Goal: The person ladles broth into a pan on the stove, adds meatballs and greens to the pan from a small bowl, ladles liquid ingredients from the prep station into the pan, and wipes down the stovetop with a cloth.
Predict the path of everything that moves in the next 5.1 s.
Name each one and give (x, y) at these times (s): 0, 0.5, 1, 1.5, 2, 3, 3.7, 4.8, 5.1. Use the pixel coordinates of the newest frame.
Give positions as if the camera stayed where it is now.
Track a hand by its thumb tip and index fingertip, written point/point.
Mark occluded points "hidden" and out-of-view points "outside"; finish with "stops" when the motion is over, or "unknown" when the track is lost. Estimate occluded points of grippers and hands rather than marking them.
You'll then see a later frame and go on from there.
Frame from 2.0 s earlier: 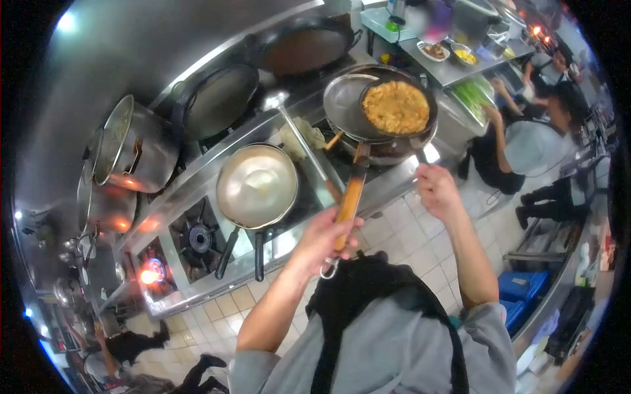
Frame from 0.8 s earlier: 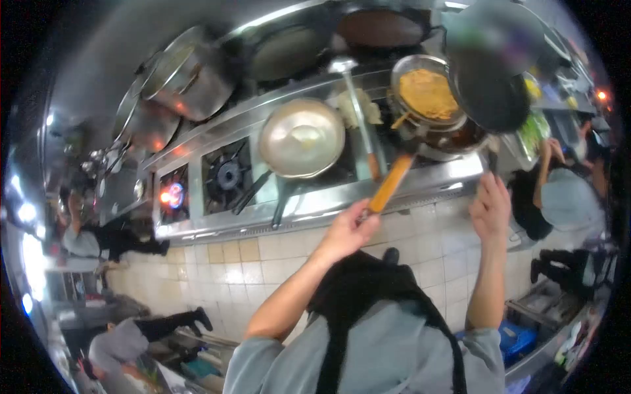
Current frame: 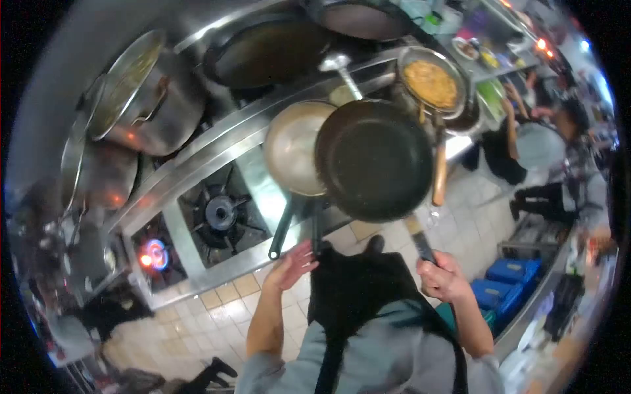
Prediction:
black frying pan: (375, 161) (385, 212) (359, 202) (350, 201) (358, 212) hidden hidden hidden hidden
silver pan with black handle: (299, 148) (299, 148) (300, 143) (320, 150) (320, 149) (226, 305) (170, 367) (99, 336) (78, 301)
silver pan with black handle: (317, 225) (303, 218) (301, 211) (321, 217) (325, 143) stops
left hand: (289, 255)/(309, 242) (306, 237)/(306, 235) (313, 236)/(308, 238) (333, 235)/(327, 238) (290, 249)/(300, 243) (312, 383)/(310, 382) outside (114, 355)/(115, 353) (92, 346)/(91, 340)
right hand: (423, 264)/(423, 273) (419, 279)/(423, 285) (389, 260)/(392, 265) (354, 212)/(353, 214) (399, 246)/(389, 247) (372, 295)/(372, 297) (218, 368)/(222, 367) (111, 358)/(116, 359) (92, 330)/(93, 327)

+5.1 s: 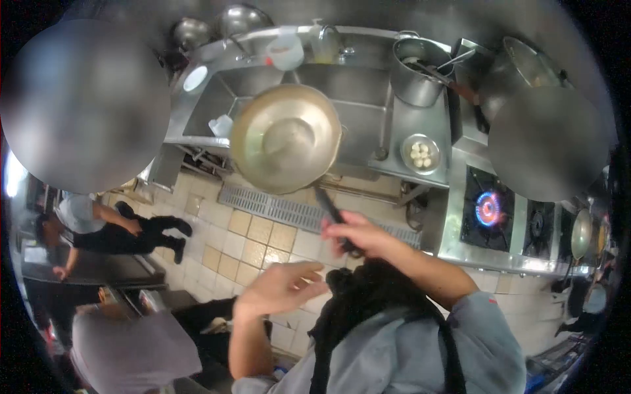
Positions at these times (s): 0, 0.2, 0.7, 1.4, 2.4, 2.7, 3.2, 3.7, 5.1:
silver pan with black handle: (286, 139) (326, 121) (342, 101) (351, 87) (326, 74) (331, 81) (350, 94) (364, 105) (499, 204)
left hand: (318, 279)/(318, 260) (292, 142)/(292, 133) (326, 60)/(328, 63) (356, 48)/(359, 47) (336, 100)/(341, 99) (334, 82)/(337, 82) (347, 53)/(350, 56) (354, 49)/(356, 58) (356, 125)/(355, 126)
right hand: (328, 232)/(326, 227) (352, 191)/(352, 189) (343, 130)/(350, 138) (331, 111)/(332, 119) (312, 102)/(313, 106) (313, 108)/(316, 112) (327, 134)/(335, 137) (315, 156)/(327, 159) (465, 218)/(464, 219)

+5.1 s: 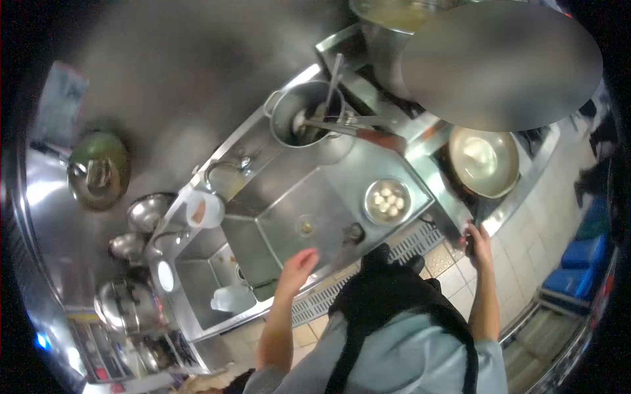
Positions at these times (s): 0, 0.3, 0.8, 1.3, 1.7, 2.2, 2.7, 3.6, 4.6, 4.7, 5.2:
long wooden-handled ladle: (350, 130) (350, 130) (356, 141) (343, 132) (381, 100) (518, 137) (522, 92) (465, 41) (523, 36) (548, 51) (574, 176)
fine mesh strainer: (313, 122) (313, 122) (313, 122) (313, 122) (313, 122) (300, 94) (372, 96) (435, 129) (470, 135) (478, 140) (488, 155)
left hand: (317, 258)/(316, 252) (311, 227)/(315, 224) (340, 180)/(348, 175) (342, 169)/(348, 156) (348, 125)/(374, 127) (374, 117)/(380, 117) (390, 215)/(396, 222) (398, 201)/(405, 201) (437, 198)/(439, 205) (448, 200)/(449, 206) (471, 198)/(467, 207)
right hand: (471, 224)/(469, 221) (483, 238)/(486, 232) (379, 158)/(379, 145) (342, 140)/(334, 124) (392, 166)/(382, 127) (496, 199)/(506, 177) (565, 157)/(553, 124) (465, 17)/(464, 25) (551, 16)/(511, 17) unknown

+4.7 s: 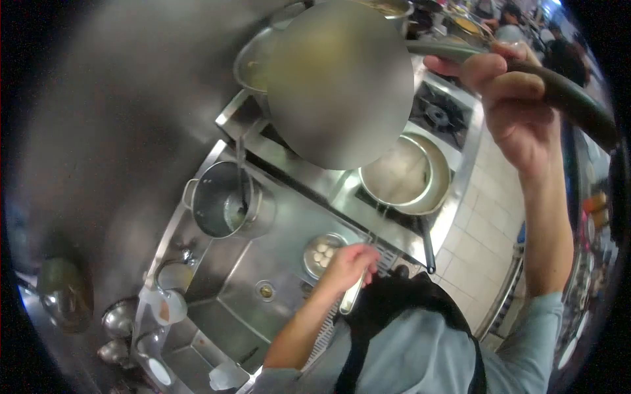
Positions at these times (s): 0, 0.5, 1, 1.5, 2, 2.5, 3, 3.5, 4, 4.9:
long wooden-handled ladle: (454, 53) (522, 175) (474, 224) (449, 108) (346, 83) (353, 58) (461, 63) (500, 184) (485, 193) (309, 84)
fine mesh strainer: (395, 170) (410, 176) (414, 179) (412, 164) (411, 161) (402, 160) (409, 165) (409, 170) (414, 173) (410, 159)
left hand: (375, 254)/(379, 258) (402, 234)/(401, 242) (404, 231)/(404, 238) (398, 227)/(399, 235) (395, 224)/(394, 234) (387, 225)/(387, 235) (395, 231)/(395, 240) (400, 230)/(399, 236) (401, 230)/(400, 236) (388, 227)/(387, 235)
right hand: (497, 44)/(433, 59) (556, 190)/(518, 181) (481, 259)/(474, 241) (487, 163)/(462, 131) (344, 81)/(352, 94) (377, 35)/(345, 65) (513, 57)/(451, 72) (533, 200)/(503, 195) (494, 247)/(493, 216) (322, 78)/(332, 95)

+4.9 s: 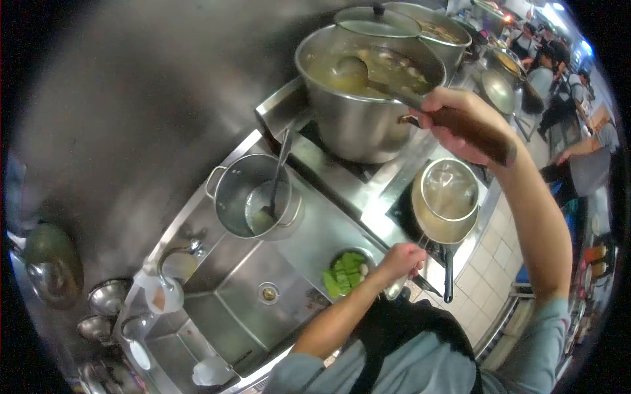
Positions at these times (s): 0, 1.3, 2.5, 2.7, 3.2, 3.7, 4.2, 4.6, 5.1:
long wooden-handled ladle: (414, 101) (561, 240) (462, 141) (420, 104) (472, 99) (577, 173) (519, 249) (524, 239) (536, 179)
fine mesh strainer: (450, 189) (464, 199) (445, 187) (443, 182) (440, 185) (461, 201) (458, 210) (462, 200) (463, 199)
left hand: (425, 254)/(422, 261) (442, 256)/(440, 261) (421, 249)/(420, 257) (420, 247)/(419, 255) (418, 250)/(416, 257) (434, 258)/(432, 264) (437, 261)/(434, 267) (439, 257)/(436, 262) (434, 254)/(431, 261)
right hand: (431, 101)/(433, 121) (581, 247)/(558, 239) (459, 129)/(451, 134) (437, 107)/(436, 123) (503, 88)/(461, 104) (599, 182)/(565, 172) (533, 264)/(517, 261) (524, 285)/(525, 260) (547, 194)/(522, 165)

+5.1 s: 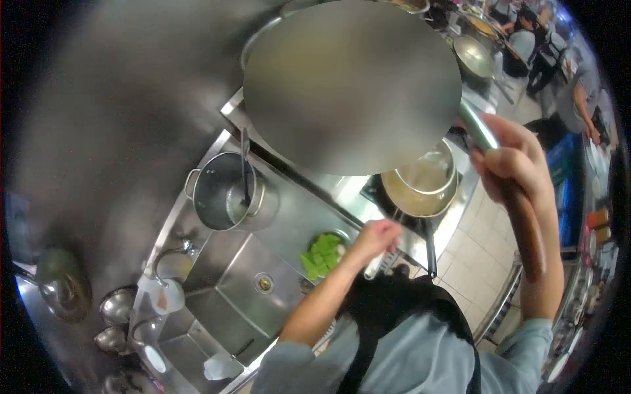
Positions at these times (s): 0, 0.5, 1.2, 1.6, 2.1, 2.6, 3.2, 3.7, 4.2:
long wooden-handled ladle: (480, 133) (336, 80) (423, 62) (558, 155) (498, 219) (519, 139) (396, 79) (548, 115) (500, 224)
fine mesh strainer: (427, 168) (406, 155) (415, 158) (438, 170) (442, 181) (441, 166) (418, 163) (431, 167) (442, 183)
left hand: (401, 229)/(399, 236) (384, 226)/(382, 235) (394, 227)/(392, 236) (428, 235)/(428, 241) (438, 236)/(439, 240) (434, 236)/(434, 240) (415, 236)/(418, 240) (423, 234)/(423, 239) (438, 243)/(439, 247)
right hand: (493, 149)/(466, 120) (356, 93)/(361, 105) (460, 52)/(414, 70) (583, 160)/(552, 160) (509, 251)/(500, 234) (548, 198)/(524, 158) (405, 77)/(404, 93) (561, 110)/(526, 108) (514, 256)/(504, 235)

